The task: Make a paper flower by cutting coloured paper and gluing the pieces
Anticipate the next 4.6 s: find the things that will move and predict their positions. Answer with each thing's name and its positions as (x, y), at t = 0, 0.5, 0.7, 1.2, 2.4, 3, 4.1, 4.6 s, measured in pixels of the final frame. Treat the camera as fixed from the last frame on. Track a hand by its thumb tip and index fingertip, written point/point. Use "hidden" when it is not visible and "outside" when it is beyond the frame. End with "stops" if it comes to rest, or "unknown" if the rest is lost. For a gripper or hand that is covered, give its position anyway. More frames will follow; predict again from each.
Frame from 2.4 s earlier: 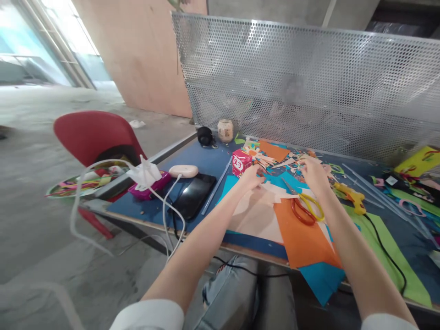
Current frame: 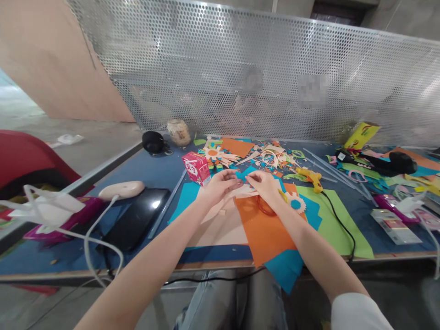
yellow hot glue gun: (311, 177) (311, 177) (311, 177) (311, 177) (317, 152) (297, 153) (259, 160) (258, 160)
small peach paper petal: (243, 180) (242, 177) (242, 178) (235, 177) (239, 179) (240, 180) (232, 173) (232, 173)
left hand: (239, 180)/(236, 173) (239, 178)/(236, 173) (238, 178)/(234, 173) (237, 176)/(233, 175) (243, 179)/(240, 179) (243, 180)/(241, 182) (234, 173)/(231, 173) (234, 173)/(232, 173)
right hand: (246, 177)/(246, 181) (246, 177)/(246, 180) (248, 177)/(247, 180) (254, 181)/(248, 181) (307, 160)/(322, 157) (290, 163)/(302, 158) (265, 170)/(267, 161) (267, 169)/(266, 163)

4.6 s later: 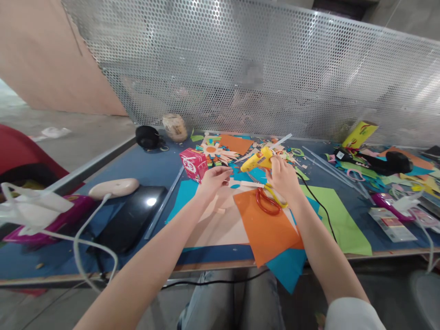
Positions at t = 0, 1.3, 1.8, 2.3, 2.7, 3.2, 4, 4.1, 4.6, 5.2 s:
yellow hot glue gun: (260, 159) (298, 158) (303, 173) (313, 177) stops
peach paper flower with blue centre: (296, 203) (296, 203) (296, 203) (296, 203) (296, 203) (296, 203) (296, 203) (296, 203) (296, 203) (296, 178)
small peach paper petal: (232, 171) (234, 172) (235, 173) (237, 173) (237, 174) (237, 175) (237, 175) (236, 175) (237, 176) (239, 178)
left hand: (235, 171)/(232, 171) (238, 172)/(234, 171) (239, 173)/(235, 173) (241, 174)/(236, 174) (242, 175)/(237, 175) (241, 176)/(237, 176) (242, 175)/(237, 176) (241, 175)/(237, 176) (241, 177)/(236, 176) (243, 179)/(236, 178)
right hand: (268, 168)/(267, 162) (295, 167)/(306, 162) (296, 181)/(298, 176) (295, 190)/(296, 194) (292, 190)/(299, 194) (291, 190)/(298, 193) (296, 176)/(293, 177) (297, 181)/(291, 174) (296, 197)/(292, 193) (298, 167)/(293, 167)

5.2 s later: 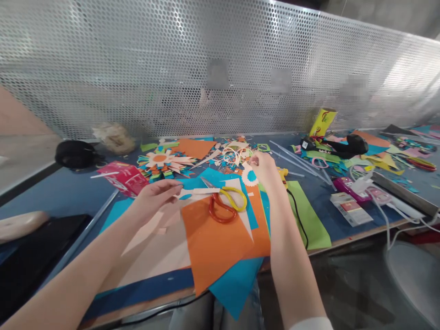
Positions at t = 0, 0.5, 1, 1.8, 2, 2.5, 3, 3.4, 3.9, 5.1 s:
peach paper flower with blue centre: (251, 176) (217, 179) (202, 187) (193, 195) (192, 193) (191, 194) (186, 192) stops
small peach paper petal: (182, 187) (187, 189) (186, 189) (184, 190) (183, 190) (170, 180) (177, 186) stops
left hand: (184, 188)/(182, 187) (187, 190)/(188, 190) (185, 188)/(189, 188) (181, 188)/(186, 187) (180, 188)/(185, 186) (165, 176)/(170, 176) (174, 181)/(176, 180) (174, 182)/(176, 180) (175, 183)/(177, 182) (174, 184)/(180, 180)
right hand: (255, 163)/(249, 163) (216, 166)/(223, 163) (206, 176)/(211, 172) (199, 180)/(204, 171) (196, 187)/(200, 175) (196, 188)/(201, 183) stops

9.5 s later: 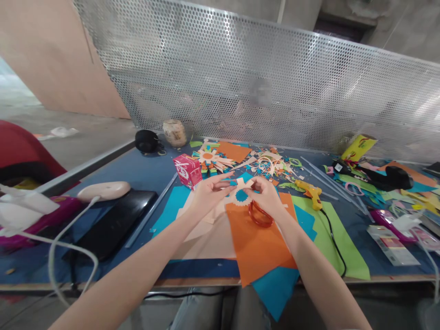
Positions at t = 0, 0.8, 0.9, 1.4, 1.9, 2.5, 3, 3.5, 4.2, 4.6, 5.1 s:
yellow hot glue gun: (311, 191) (311, 191) (311, 191) (311, 191) (311, 191) (311, 191) (306, 189) (309, 168) (280, 168) (272, 169) (263, 169)
peach paper flower with blue centre: (241, 195) (242, 196) (242, 195) (242, 195) (250, 187) (255, 201) stops
small peach paper petal: hidden hidden hidden hidden hidden hidden hidden (229, 190) (229, 189) (229, 185) (227, 179)
left hand: (236, 188)/(233, 173) (236, 187)/(233, 174) (236, 187)/(233, 174) (237, 187)/(233, 174) (233, 189)/(233, 178) (225, 194)/(231, 184) (225, 190)/(230, 186) (230, 191)/(231, 180) (230, 192)/(233, 181) (227, 189)/(233, 184) (228, 181)/(227, 175)
right hand: (244, 190)/(248, 189) (245, 189)/(248, 189) (245, 189)/(249, 189) (244, 189)/(248, 189) (253, 184)/(257, 183) (290, 179)/(294, 177) (300, 191)/(313, 192) (300, 174)/(316, 171) (275, 175)/(288, 170) (269, 179)/(282, 170) (264, 179)/(275, 167)

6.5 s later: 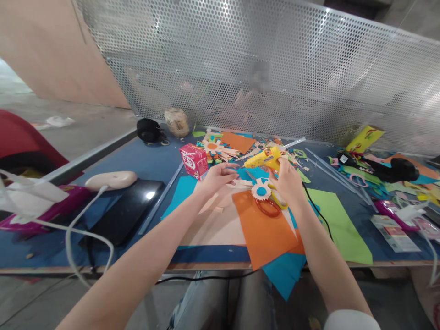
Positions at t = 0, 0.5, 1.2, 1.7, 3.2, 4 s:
yellow hot glue gun: (264, 158) (264, 157) (264, 158) (263, 158) (307, 179) (306, 181)
peach paper flower with blue centre: (261, 191) (261, 191) (261, 191) (261, 191) (261, 191) (264, 179)
right hand: (271, 170)/(274, 161) (272, 170)/(273, 161) (273, 170)/(273, 163) (273, 171)/(271, 163) (278, 177)/(284, 174) (264, 176)/(271, 177)

